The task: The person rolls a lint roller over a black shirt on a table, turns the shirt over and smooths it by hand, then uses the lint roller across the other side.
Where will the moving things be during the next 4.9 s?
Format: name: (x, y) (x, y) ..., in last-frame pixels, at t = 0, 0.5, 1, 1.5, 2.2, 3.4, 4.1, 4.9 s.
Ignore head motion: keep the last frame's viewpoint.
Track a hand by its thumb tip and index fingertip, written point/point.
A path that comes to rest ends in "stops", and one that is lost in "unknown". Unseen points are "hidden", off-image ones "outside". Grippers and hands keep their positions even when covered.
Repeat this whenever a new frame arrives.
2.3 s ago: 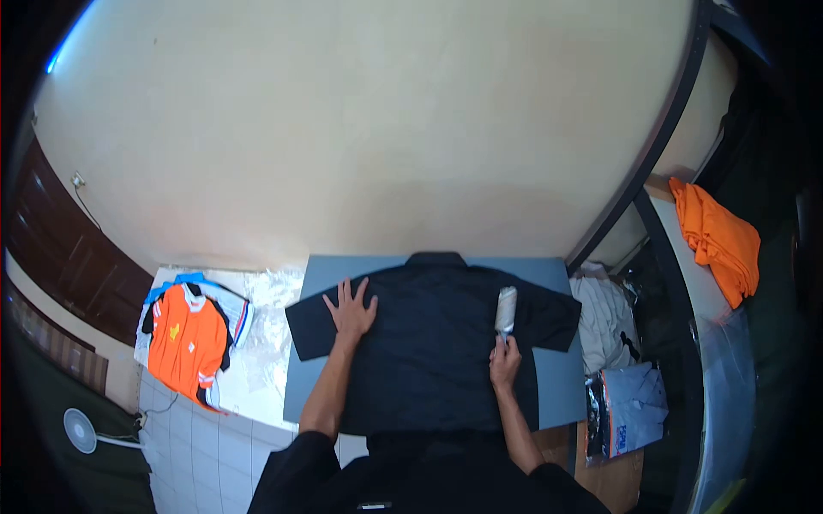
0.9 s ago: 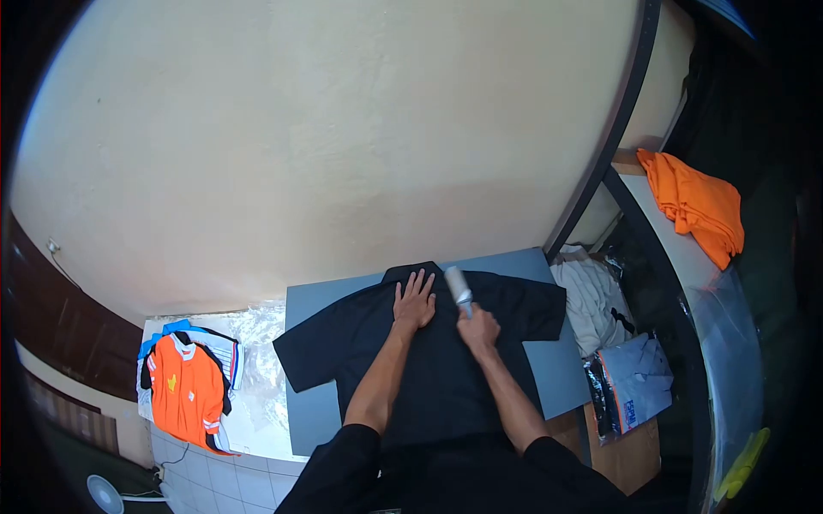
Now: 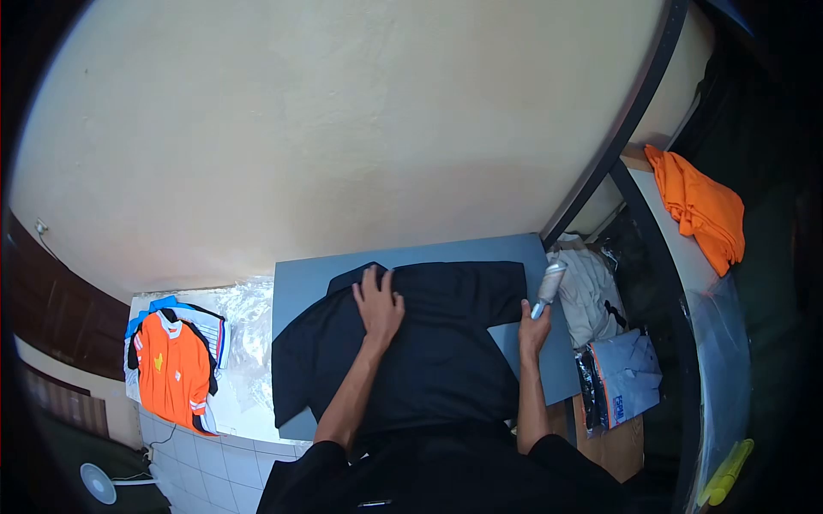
white lint roller: (549, 284) (552, 289) (456, 286) (519, 275) (540, 295) (470, 327) (498, 321) (450, 279)
left hand: (397, 295)/(392, 273) (471, 301)/(467, 275) (428, 284)/(417, 262) (427, 285)/(415, 260) (417, 273)/(409, 249) (447, 303)/(451, 282) (470, 292)/(476, 271) (388, 284)/(381, 263)
right hand: (524, 300)/(536, 307) (523, 315)/(538, 311) (461, 309)/(465, 312) (516, 291)/(521, 299) (538, 315)/(543, 320) (478, 352)/(487, 353) (499, 342)/(506, 346) (455, 300)/(463, 301)

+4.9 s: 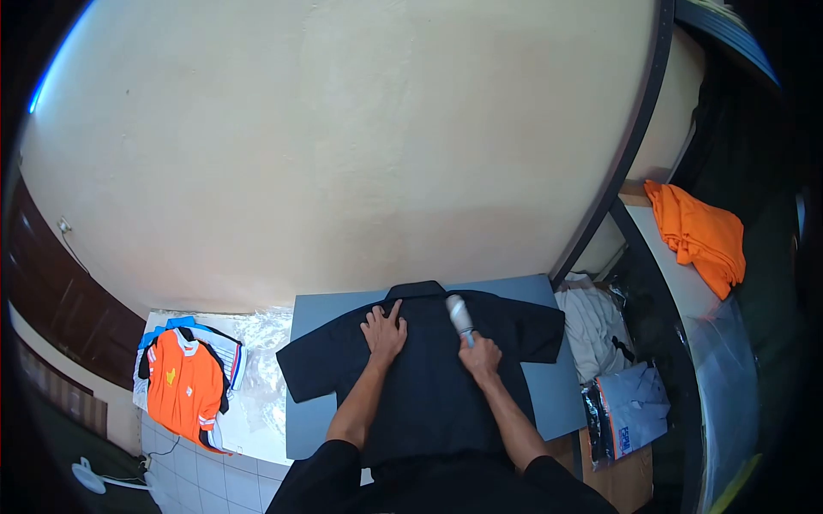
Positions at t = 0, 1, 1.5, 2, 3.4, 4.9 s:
white lint roller: (460, 317) (390, 369) (371, 422) (361, 453) (412, 417) (464, 369)
left hand: (402, 321)/(396, 301) (369, 333)/(368, 313) (379, 324)/(368, 311) (380, 324)/(369, 311) (387, 328)/(367, 310) (414, 349)/(407, 327)
right hand: (464, 337)/(473, 338) (410, 383)/(415, 375) (397, 427)/(399, 417) (386, 456)/(389, 445) (440, 422)/(441, 412) (470, 391)/(480, 395)

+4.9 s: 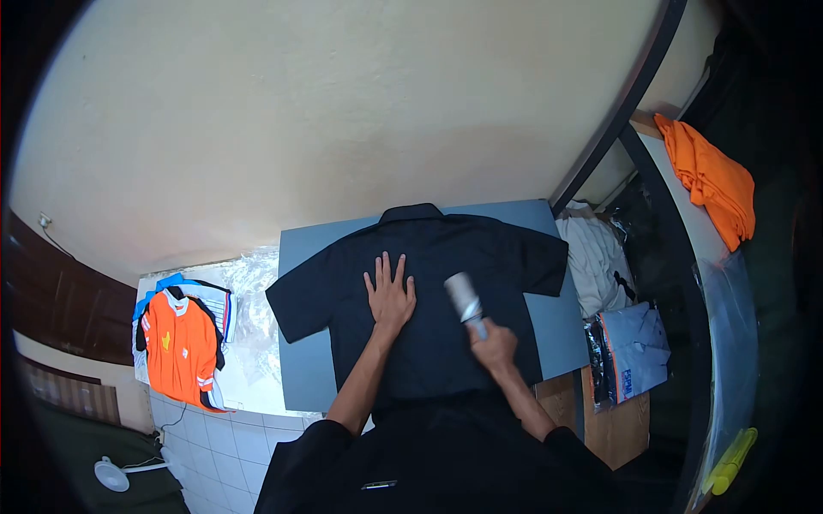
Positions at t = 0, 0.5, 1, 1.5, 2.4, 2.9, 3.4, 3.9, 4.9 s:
white lint roller: (464, 299) (502, 300) (501, 319) (459, 349) (529, 334) (540, 347) (474, 284) (461, 258) (495, 269)
left hand: (410, 278)/(402, 255) (412, 281)/(408, 259) (423, 329)/(415, 305) (422, 329)/(414, 304) unknown
right hand: (471, 324)/(482, 328) (501, 325)/(507, 332) (501, 342)/(509, 346) (469, 371)/(480, 371) (521, 362)/(529, 367) (539, 369)/(543, 376) (488, 307)/(489, 291) (477, 275)/(472, 252) (499, 290)/(505, 270)

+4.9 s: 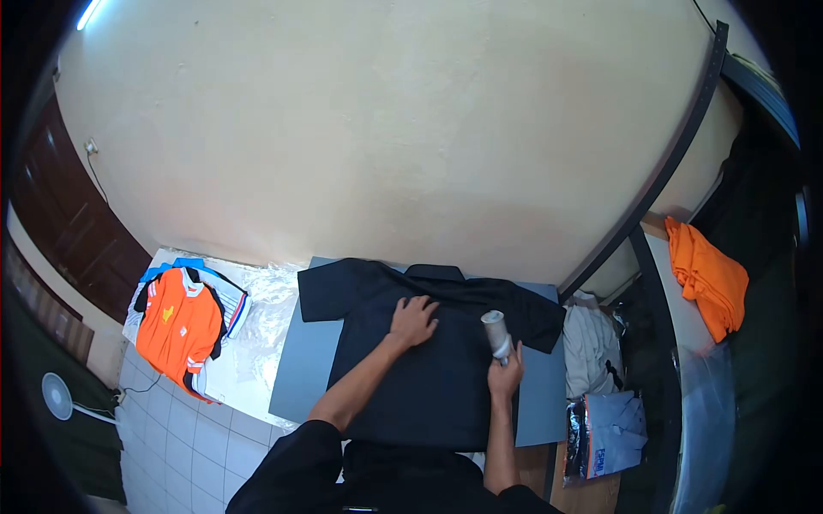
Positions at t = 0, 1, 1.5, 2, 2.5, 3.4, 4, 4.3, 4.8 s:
white lint roller: (498, 337) (489, 375) (406, 354) (377, 323) (343, 436) (443, 376) (533, 411) stops
left hand: (437, 322)/(437, 302) (375, 308)/(375, 293) (351, 308)/(332, 282) (386, 300)/(388, 291) (383, 297)/(387, 290) (334, 326)/(326, 318) (322, 433)/(316, 435) (320, 433)/(321, 435) (326, 434)/(316, 429)
right hand: (497, 356)/(507, 339) (483, 392)/(489, 389) (426, 376)/(427, 368) (393, 337)/(397, 330) (368, 437)/(368, 432) (456, 400)/(461, 390) (513, 440)/(527, 428) stops

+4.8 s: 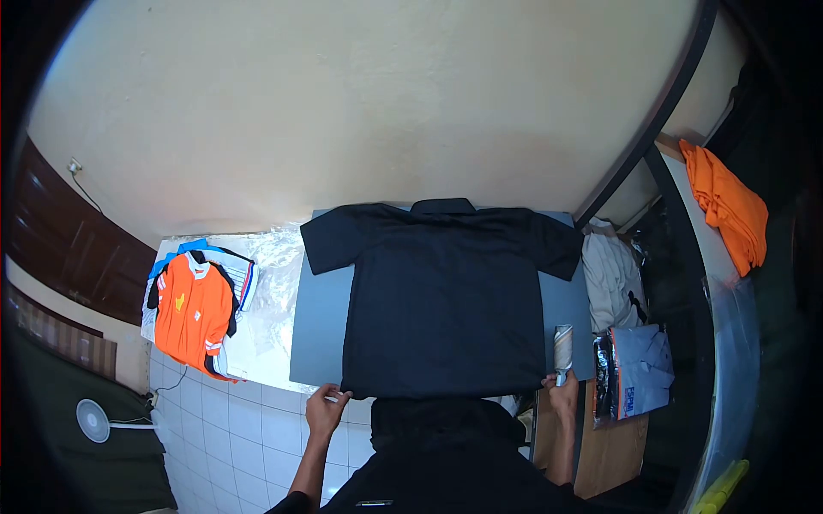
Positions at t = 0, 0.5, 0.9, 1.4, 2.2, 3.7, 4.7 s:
white lint roller: (563, 350) (565, 349) (567, 351) (566, 348) (571, 346) (491, 375) (491, 377)
left hand: (349, 395)/(339, 391) (348, 389)/(341, 390) (341, 390)/(338, 390) (347, 391)/(342, 390) (350, 387)/(346, 390) (411, 404)/(419, 368) (392, 391)/(416, 369)
right hand: (544, 382)/(553, 373) (548, 378)/(556, 373) (546, 378)/(556, 372) (545, 378)/(555, 372) (547, 378)/(558, 368) (496, 399)/(508, 382) (505, 401)/(511, 386)

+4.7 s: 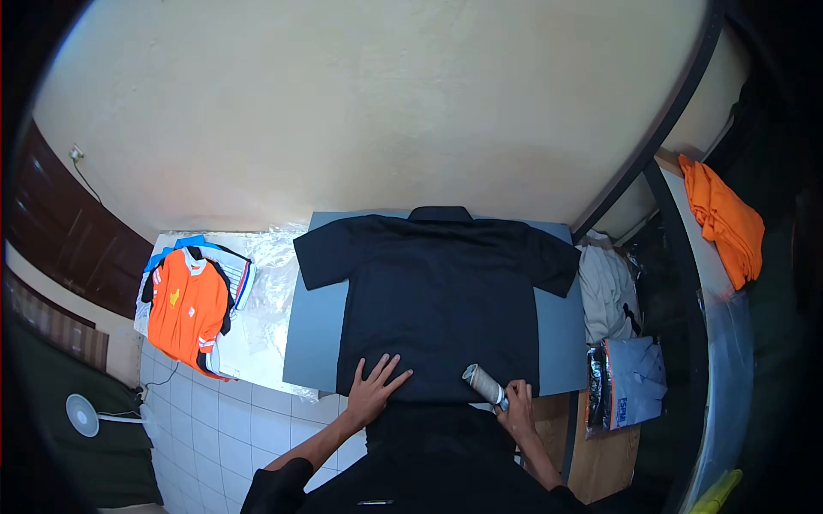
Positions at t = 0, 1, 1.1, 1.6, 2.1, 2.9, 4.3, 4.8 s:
white lint roller: (485, 384) (498, 278) (498, 272) (500, 275) (504, 267) (493, 275) (494, 246) (512, 241)
left hand: (385, 396)/(410, 374) (419, 281)/(406, 251) (420, 279)/(407, 249) (410, 281)/(400, 251) (398, 249)/(391, 236) (439, 236)/(433, 215) (419, 238)/(415, 225) (399, 228)/(393, 216)
right hand: (498, 409)/(505, 394) (508, 298)/(509, 272) (508, 294)/(511, 268) (508, 294)/(513, 270) (517, 295)/(519, 272) (507, 298)/(506, 274) (493, 262)/(492, 270) (510, 257)/(504, 265)

